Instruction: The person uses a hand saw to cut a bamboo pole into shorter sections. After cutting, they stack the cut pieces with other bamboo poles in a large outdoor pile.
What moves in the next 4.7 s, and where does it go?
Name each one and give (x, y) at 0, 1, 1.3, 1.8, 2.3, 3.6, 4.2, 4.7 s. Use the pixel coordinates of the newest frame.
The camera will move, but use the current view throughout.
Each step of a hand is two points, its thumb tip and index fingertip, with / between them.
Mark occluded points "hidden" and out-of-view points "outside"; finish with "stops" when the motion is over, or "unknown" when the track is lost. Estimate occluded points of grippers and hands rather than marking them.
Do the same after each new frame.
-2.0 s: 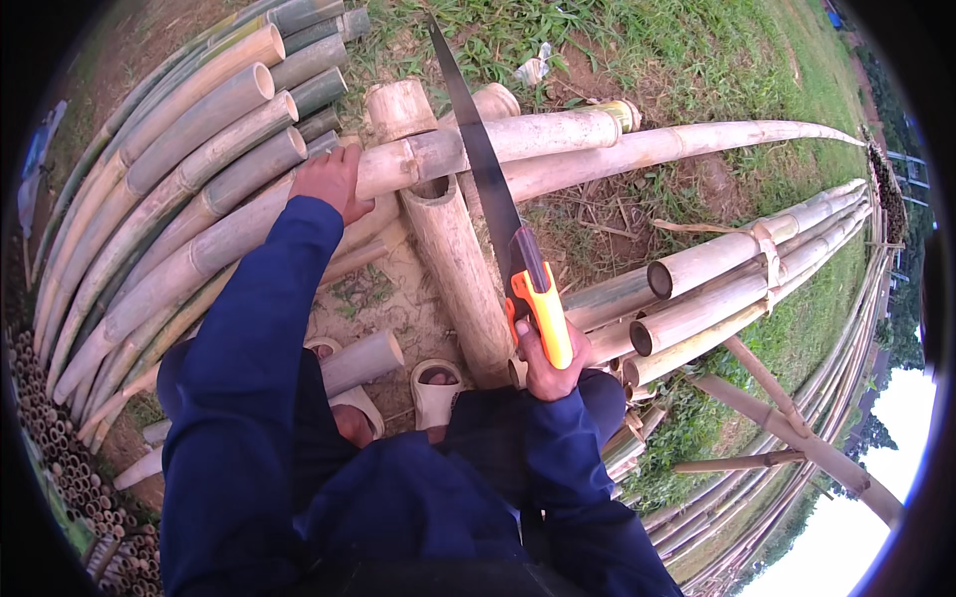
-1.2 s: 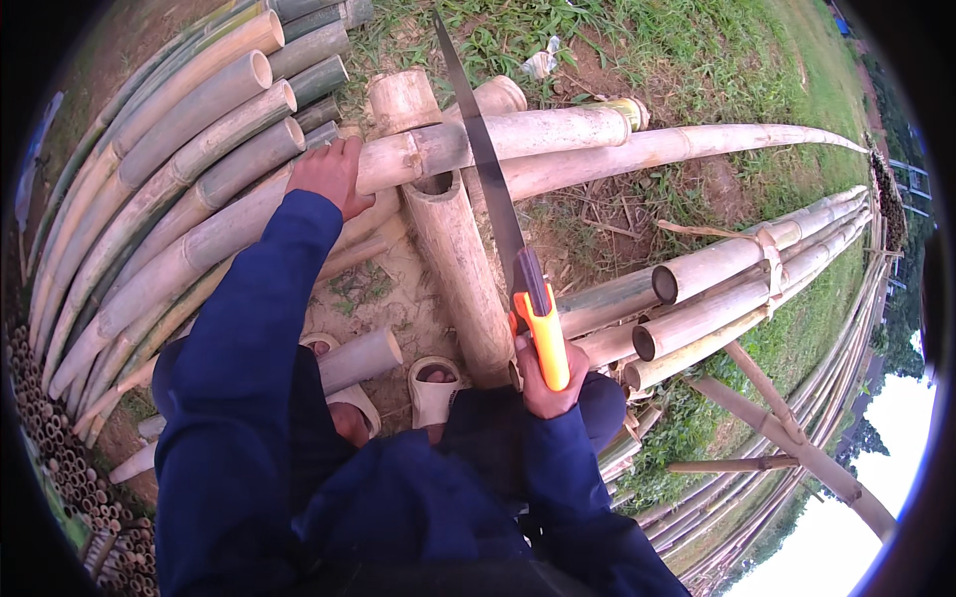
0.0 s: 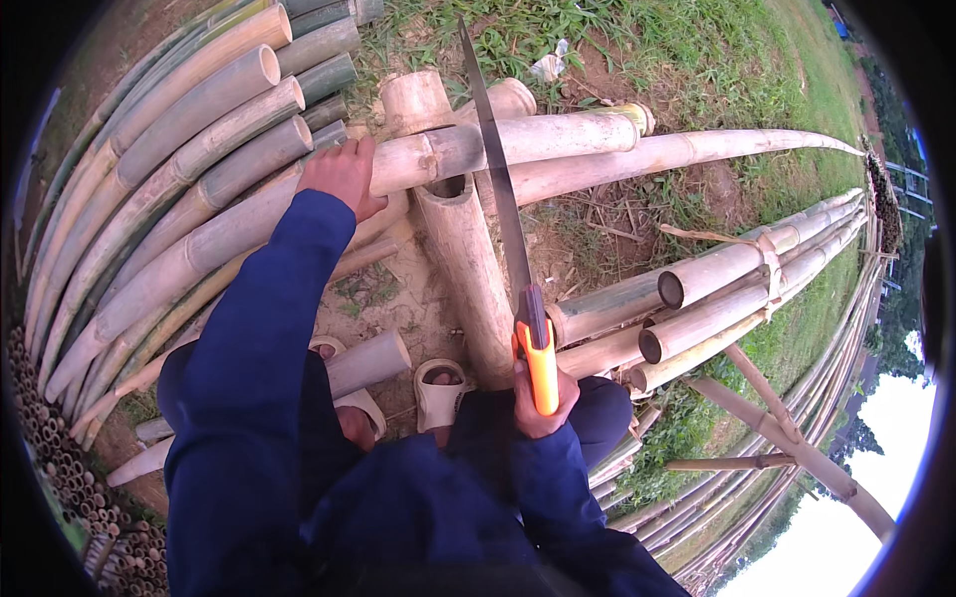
hand saw with orange handle: (514, 254) (521, 179) (523, 277) (525, 286) (528, 292) (517, 151) (513, 167) (512, 169)
right hand: (518, 349)/(520, 350) (530, 282)/(528, 298) (532, 393)/(535, 371) (536, 402)/(534, 397) (540, 415)/(541, 398) (521, 261)/(521, 259) (518, 279)/(518, 284) (516, 277)/(518, 281)

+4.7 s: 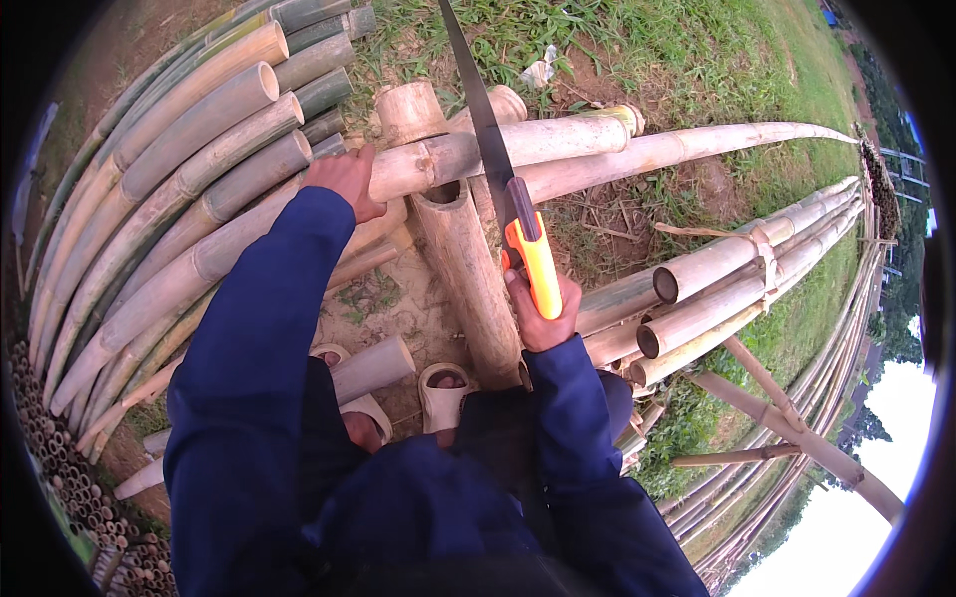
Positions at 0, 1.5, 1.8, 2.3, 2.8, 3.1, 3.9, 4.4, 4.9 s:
hand saw with orange handle: (497, 170) (507, 191) (528, 283) (529, 285) (524, 274) (505, 195) (516, 215) (529, 255) (518, 210)
right hand: (506, 273)/(508, 277) (518, 294)/(517, 289) (545, 402)/(546, 387) (547, 405)/(550, 383) (543, 395)/(544, 376) (521, 301)/(520, 300) (540, 332)/(538, 315) (551, 364)/(549, 347) (542, 312)/(539, 305)

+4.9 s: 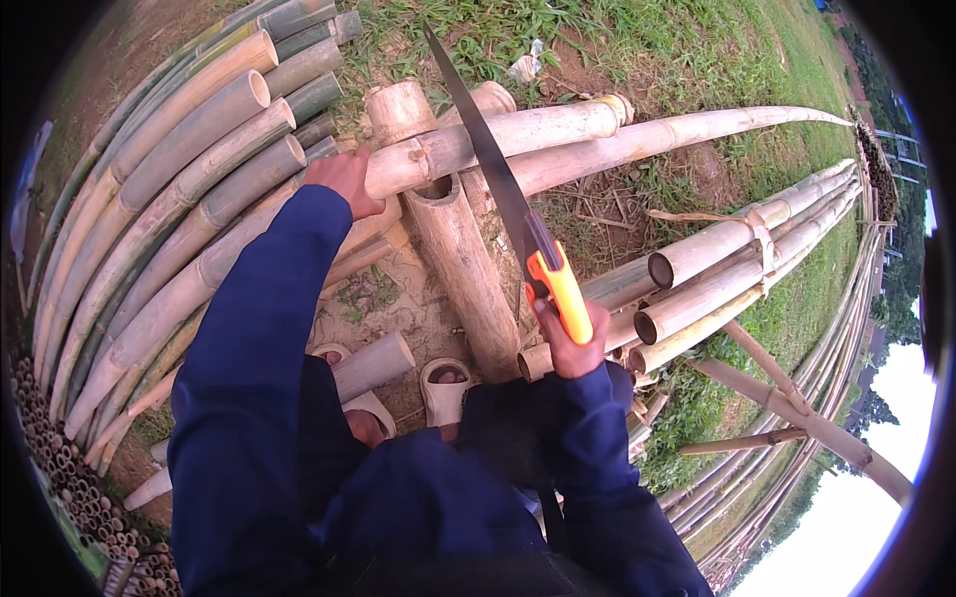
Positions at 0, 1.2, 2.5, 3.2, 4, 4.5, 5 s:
hand saw with orange handle: (511, 206) (496, 171) (634, 229) (578, 219) stops
short pale bamboo section: (550, 127) (551, 124) (509, 74) (469, 59) (475, 63) (649, 19) (711, 471)
long pale bamboo pole: (206, 273) (207, 275) (198, 282) (233, 300) (244, 311) (210, 271) (265, 162)
left hand: (376, 209)/(361, 166) (373, 205)/(361, 159) (372, 203)/(357, 160) (382, 218)/(363, 178) (388, 216)/(367, 180) (374, 198)/(356, 156) (285, 173)/(281, 116)
right hand: (539, 307)/(537, 300) (520, 277)/(519, 269) (569, 274)/(583, 278) (451, 55)/(501, 45) (456, 74)/(443, 44) (623, 37)/(697, 21) (728, 463)/(750, 455)

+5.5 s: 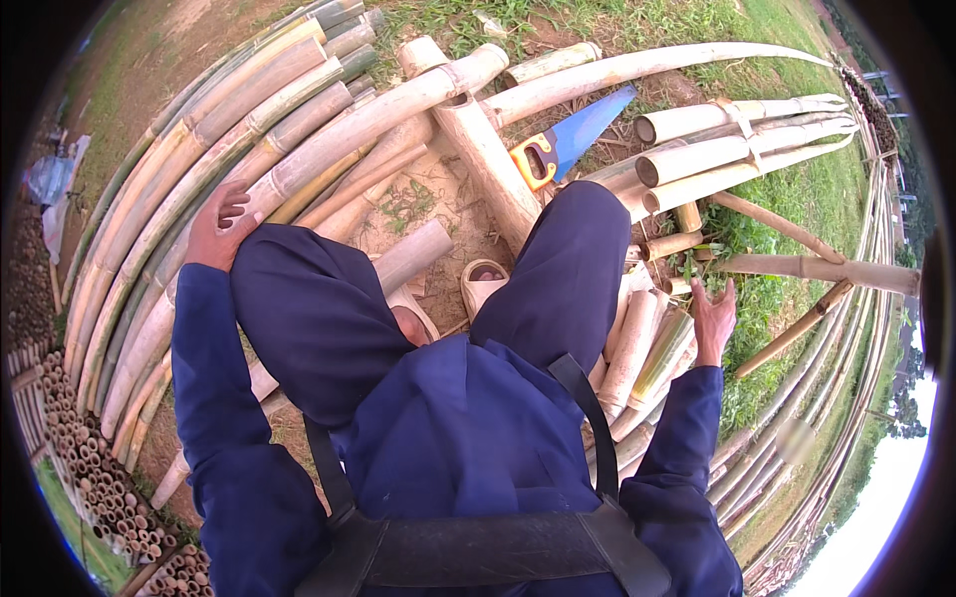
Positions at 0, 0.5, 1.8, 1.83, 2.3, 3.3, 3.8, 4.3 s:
long grey-pink bamboo pole: (400, 261) (278, 364) (202, 348) (209, 343) (127, 345) (119, 433) hidden hidden
left hand: (252, 205)/(242, 180) (318, 339)/(291, 342) (232, 421)/(260, 404) (230, 425)/(258, 405) (204, 383)/(213, 359) (137, 364)/(156, 337) unknown
right hand: (687, 284)/(725, 279) (428, 225)/(465, 206) unknown

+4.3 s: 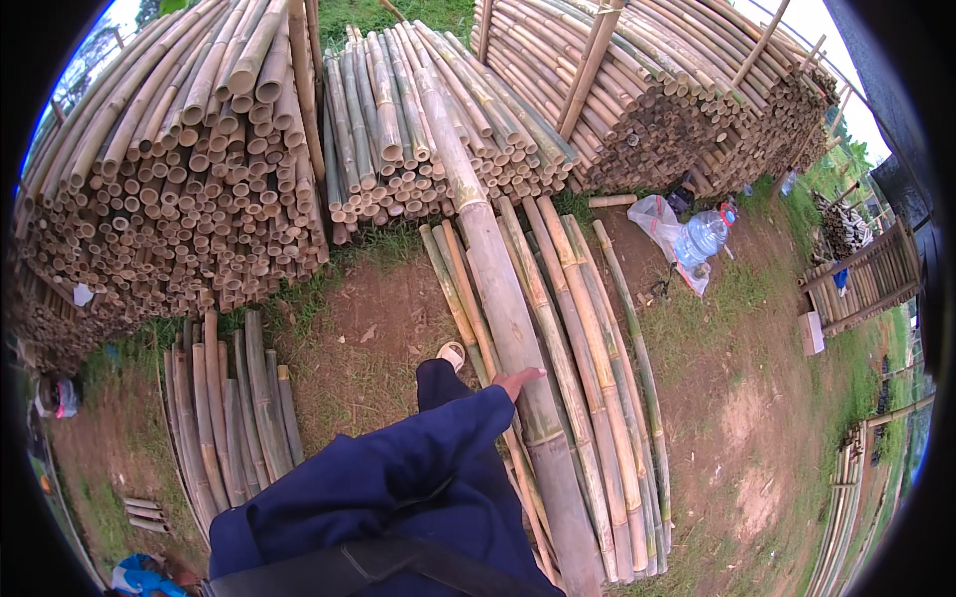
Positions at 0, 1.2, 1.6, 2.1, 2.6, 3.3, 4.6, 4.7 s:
long grey-pink bamboo pole: (487, 254) (368, 148) (347, 117) (345, 111) (348, 117) (351, 109) stops
left hand: (538, 372)/(530, 376) (367, 182)/(354, 181) (308, 280)/(303, 266) (265, 359)/(259, 353) (269, 341)/(267, 339) (342, 291)/(338, 286) (498, 349)/(482, 359) (496, 337)/(482, 347)
right hand: (577, 540)/(572, 542) (466, 395)/(463, 398) (383, 255)/(378, 255) (361, 183)/(357, 187) (364, 188)/(362, 192) (453, 376)/(451, 382) (507, 374)/(515, 368) (503, 360)/(511, 356)

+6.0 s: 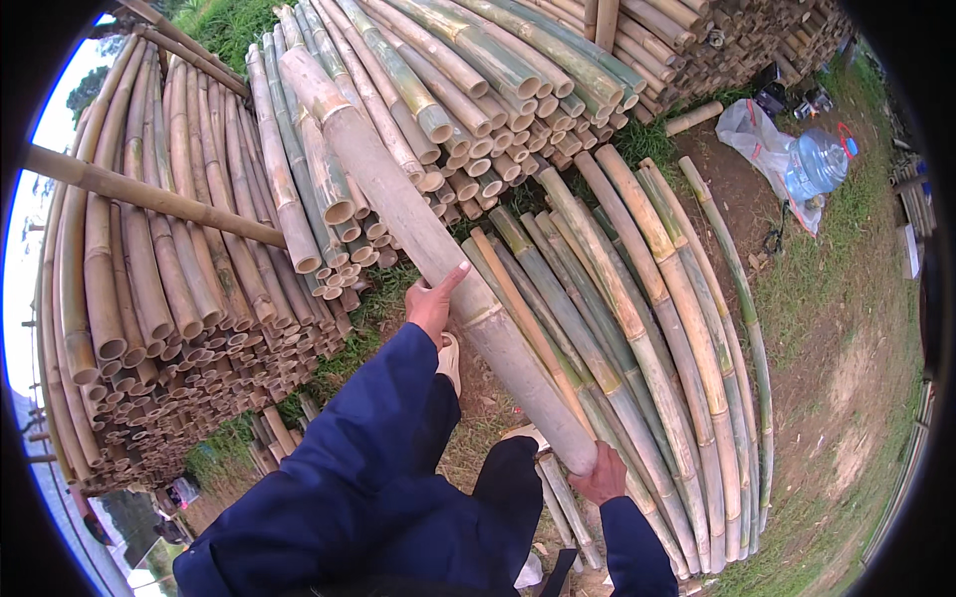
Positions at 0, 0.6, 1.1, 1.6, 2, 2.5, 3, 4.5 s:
long pale bamboo pole: (418, 231) (301, 92) (314, 143) (364, 132) (353, 120) (352, 99) (356, 107) hidden
left hand: (468, 275)/(441, 277) (322, 430)/(306, 421) (378, 389)/(380, 381) (411, 405)/(408, 397) (392, 400)/(389, 394) (375, 411)/(376, 405) (367, 416)/(366, 410) (409, 455)/(402, 433)
right hand: (573, 473)/(594, 444) (392, 197)/(429, 177) (439, 91)/(444, 67) (474, 335)/(468, 345) (470, 334)/(462, 340) (412, 190)/(411, 209) (397, 186)/(401, 200) (661, 444)/(677, 431)

